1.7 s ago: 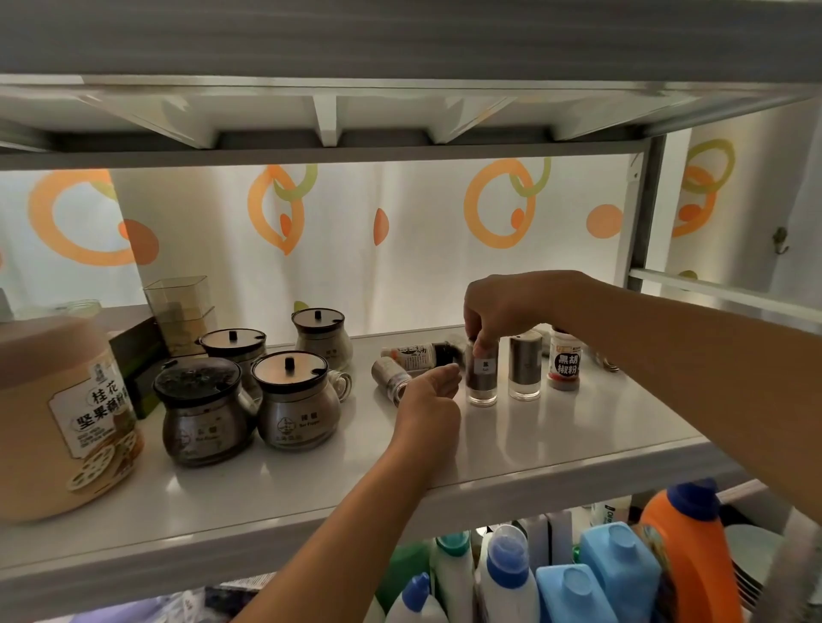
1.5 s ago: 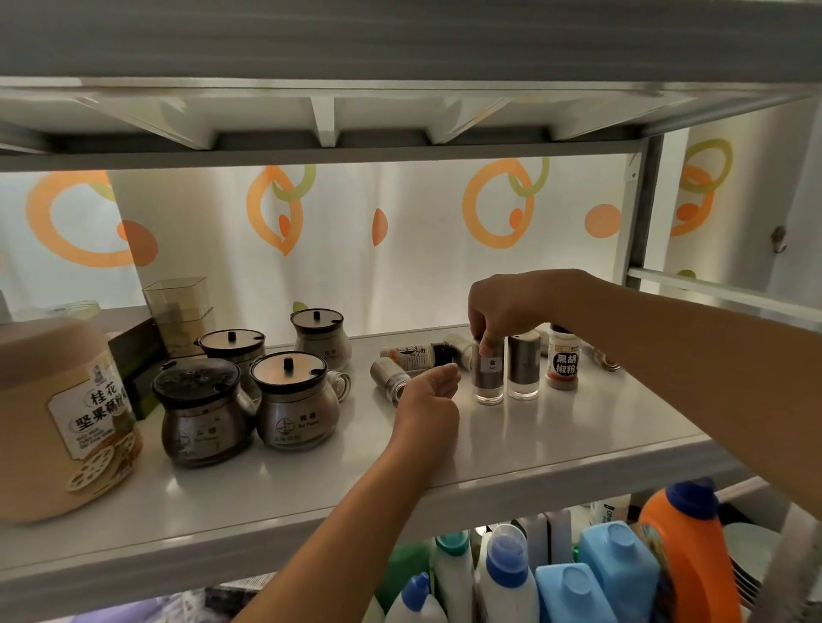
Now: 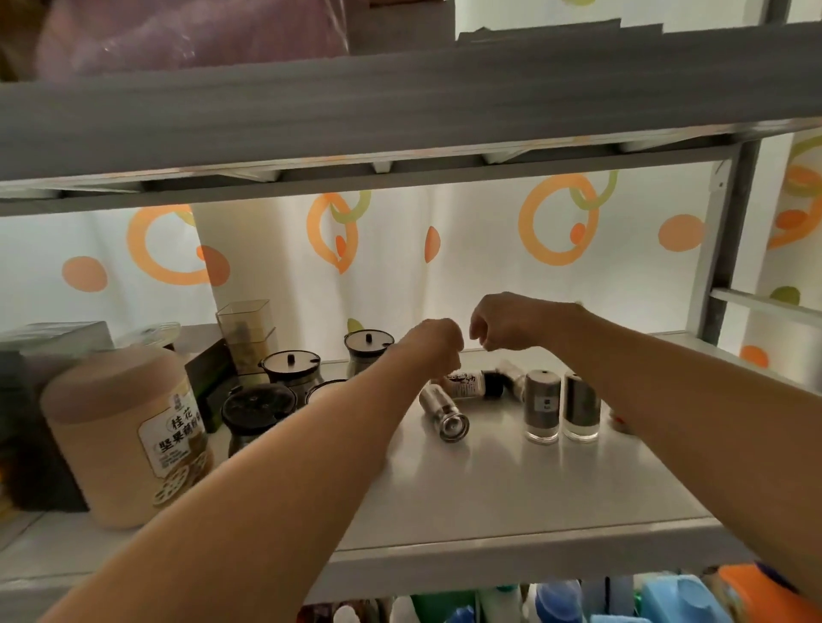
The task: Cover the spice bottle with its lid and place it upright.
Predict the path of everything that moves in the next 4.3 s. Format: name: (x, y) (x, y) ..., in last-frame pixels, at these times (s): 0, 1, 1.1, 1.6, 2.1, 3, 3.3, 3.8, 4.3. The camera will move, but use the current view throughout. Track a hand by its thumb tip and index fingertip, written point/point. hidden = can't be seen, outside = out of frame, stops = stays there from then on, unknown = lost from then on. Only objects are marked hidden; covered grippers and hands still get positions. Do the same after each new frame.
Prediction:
white pepper bottle with black cap: (470, 385) (455, 341) (448, 335) (435, 333) (431, 348) (431, 357) stops
left hand: (453, 363)/(458, 350) (477, 340)/(458, 338) (470, 331)/(450, 329) (449, 324)/(436, 323) (428, 337)/(422, 336) (402, 313)/(418, 318) (396, 323)/(397, 327) (376, 345)/(380, 353) (377, 345)/(383, 347)
right hand: (489, 343)/(473, 337) (456, 310)/(477, 322) (447, 301)/(466, 313) (430, 306)/(432, 303) (424, 327)/(433, 323) (420, 335)/(429, 310) (396, 322)/(405, 320) (381, 392)/(392, 387) (377, 381)/(369, 379)

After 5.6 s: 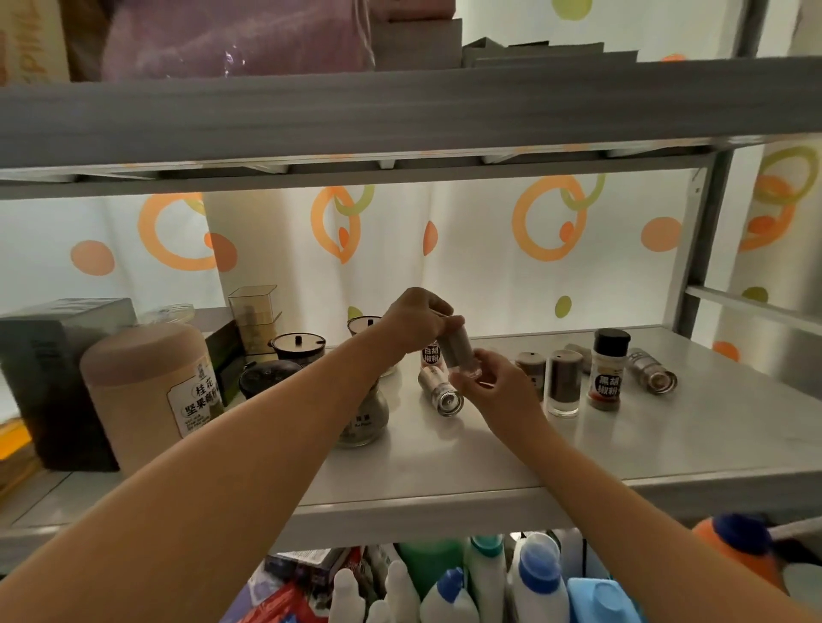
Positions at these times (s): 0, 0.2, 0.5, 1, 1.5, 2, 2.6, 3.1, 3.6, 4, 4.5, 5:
steel and glass spice shaker: (457, 349) (463, 349) (469, 355) (484, 374) (500, 387) (506, 386) (520, 385) stops
steel and glass spice shaker: (441, 390) (441, 390) (441, 390) (441, 390) (441, 390) (441, 390) (441, 390) (438, 390) (435, 389) (444, 368) (449, 381) (457, 388)
left hand: (463, 321)/(451, 317) (459, 324)/(459, 312) (472, 335)/(474, 318) (493, 359)/(484, 347) (511, 393)/(485, 347) (514, 404)/(503, 385) (529, 406)/(520, 387) (450, 379)/(454, 348) (434, 383)/(437, 378) (456, 398)/(442, 364) (461, 404)/(456, 377) (460, 411)/(456, 376)
right hand: (451, 374)/(459, 360) (453, 378)/(460, 366) (455, 384)/(467, 362) (503, 406)/(508, 393) (543, 421)/(524, 415) (544, 428)/(527, 431) (543, 427)/(525, 427) (504, 407)/(485, 399) (446, 374)/(452, 392) (454, 384)/(452, 370) (452, 399)/(455, 370) (455, 404)/(462, 369)

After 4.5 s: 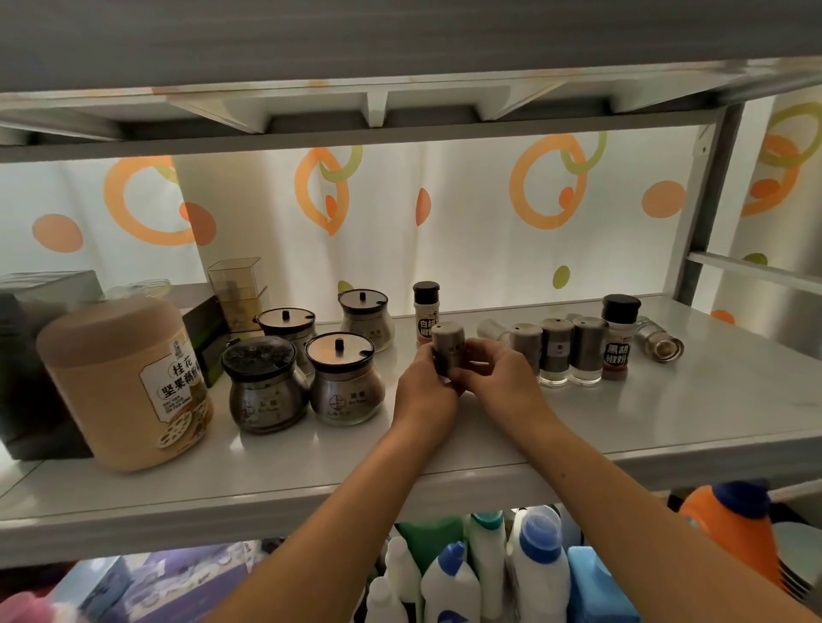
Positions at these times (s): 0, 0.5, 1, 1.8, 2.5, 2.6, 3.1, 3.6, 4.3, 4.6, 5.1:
steel and glass spice shaker: (493, 333) (493, 333) (493, 333) (493, 333) (493, 333) (496, 333) (481, 294) (471, 329) (473, 330) stops
left hand: (461, 377)/(455, 349) (460, 385)/(455, 349) (461, 386)/(455, 349) (474, 238)/(481, 264) (462, 258)/(473, 309) (461, 259)/(471, 309) (443, 247)/(459, 287) (452, 263)/(462, 306) (455, 268)/(465, 311) (457, 270)/(460, 308) (543, 180)/(563, 225)
right hand: (451, 372)/(454, 342) (455, 377)/(462, 341) (454, 377)/(461, 339) (485, 255)/(497, 259) (481, 325)/(498, 313) (482, 330)/(498, 315) (472, 301)/(479, 292) (461, 313)/(471, 309) (460, 317)/(476, 312) (460, 318)/(477, 313) (555, 233)/(566, 232)

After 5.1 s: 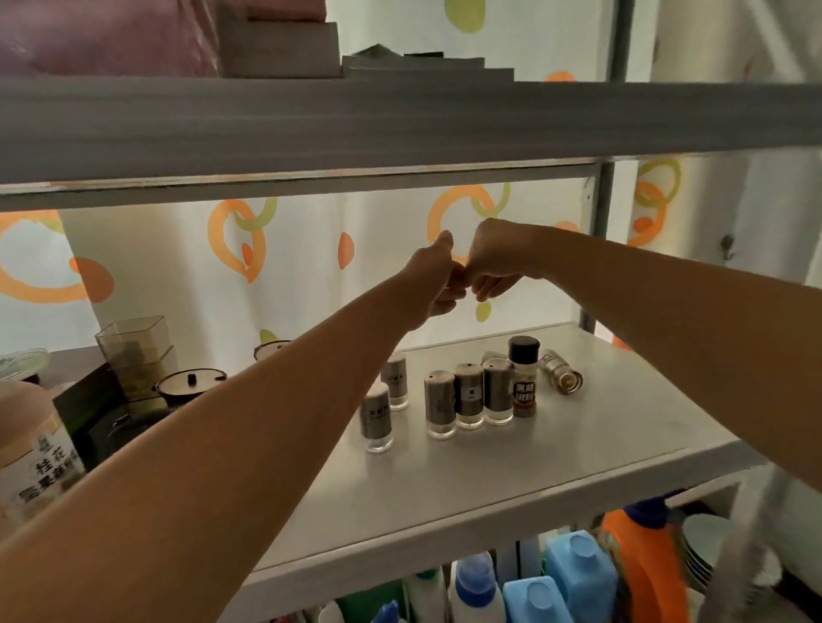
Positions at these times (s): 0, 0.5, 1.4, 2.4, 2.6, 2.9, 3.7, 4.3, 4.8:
steel and glass spice shaker: (493, 360) (493, 360) (514, 324) (584, 301) (587, 321) (583, 355) (552, 379) stops
left hand: (443, 237)/(467, 275) (486, 278)/(497, 312) (505, 304)/(491, 320) (598, 270)/(577, 282) (605, 294)/(571, 300) (600, 323)/(570, 314) (556, 352)/(548, 341) (569, 354)/(546, 343) (590, 293)/(560, 333)
right hand: (459, 284)/(470, 282) (529, 318)/(538, 318) (494, 320)/(503, 322) (577, 296)/(572, 281) (581, 322)/(579, 301) (579, 349)/(572, 313) (547, 376)/(541, 340) (587, 333)/(579, 317) (553, 352)/(568, 353)

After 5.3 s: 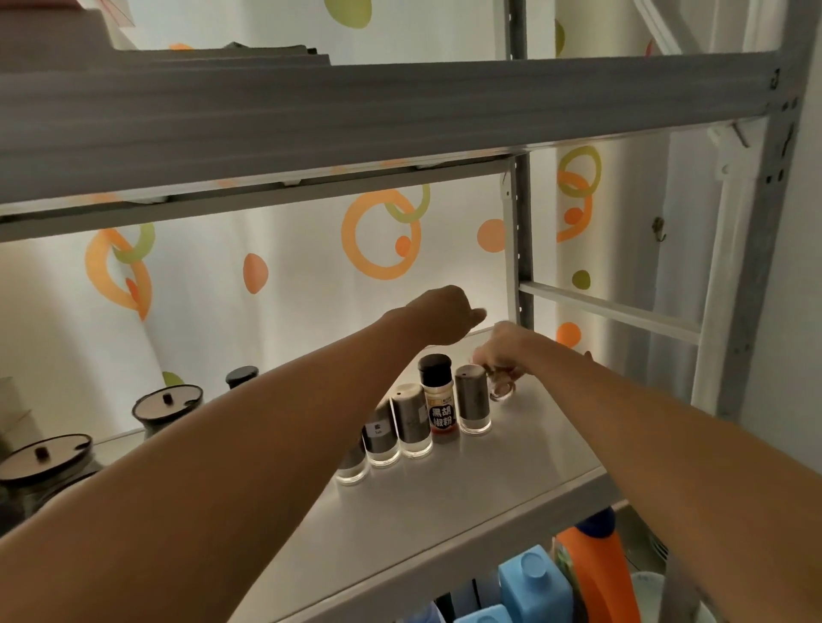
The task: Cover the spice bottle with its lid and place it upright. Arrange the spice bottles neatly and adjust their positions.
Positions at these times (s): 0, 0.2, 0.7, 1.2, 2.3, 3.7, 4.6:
steel and glass spice shaker: hidden hidden hidden hidden hidden (230, 491) (198, 508)
steel and glass shaker with dark label: (498, 379) (495, 328) (526, 317) (526, 354) (515, 384) (464, 416) (464, 416)
left hand: (484, 307)/(460, 329) (488, 303)/(472, 294) (532, 287)/(511, 297) (538, 325)/(512, 332) (529, 350)/(506, 348) (198, 493)/(243, 466) (178, 548)/(184, 497)
right hand: (478, 365)/(487, 364) (477, 321)/(490, 308) (517, 310)/(520, 283) (531, 355)/(522, 335) (519, 374)/(514, 355) (249, 503)/(261, 466) (243, 527)/(214, 485)

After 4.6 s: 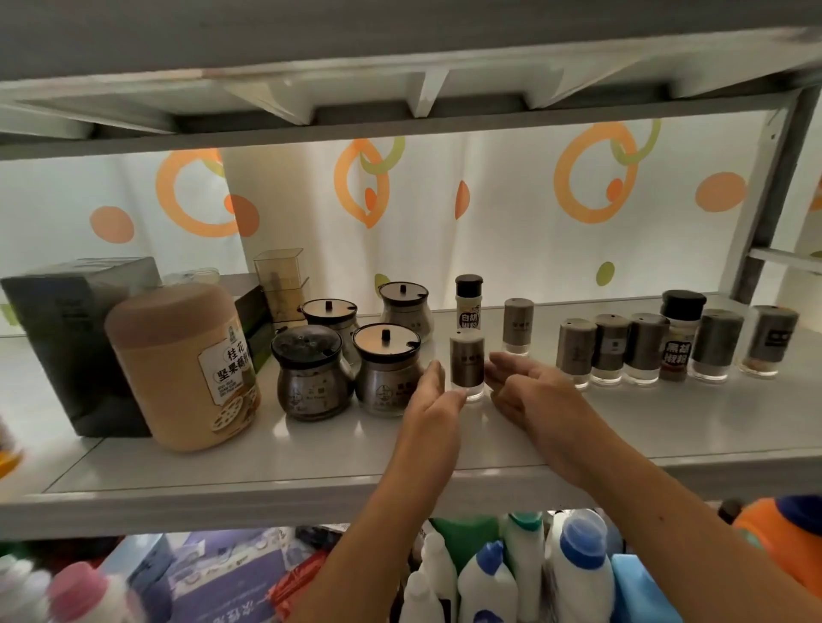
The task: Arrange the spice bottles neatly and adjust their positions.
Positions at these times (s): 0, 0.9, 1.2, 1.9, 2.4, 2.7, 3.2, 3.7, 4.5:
steel and glass spice shaker: (467, 365) (449, 372) stops
steel and glass spice shaker: (518, 326) (518, 326) (518, 326) (520, 321) (520, 328) (504, 335) (463, 339) (436, 333) (440, 335)
left hand: (462, 386)/(453, 355) (456, 406)/(452, 375) (455, 403)/(455, 370) (527, 351)/(514, 317) (527, 358)/(511, 329) (526, 370)/(518, 342) (494, 401)/(515, 381) (465, 411)/(484, 392) (562, 389)/(566, 364)
right hand: (502, 390)/(477, 352) (492, 392)/(472, 366) (492, 393)/(472, 366) (507, 307)/(512, 282) (515, 313)/(511, 305) (499, 319)/(492, 313) (455, 330)/(445, 321) (434, 331)/(421, 326) (565, 320)/(549, 304)

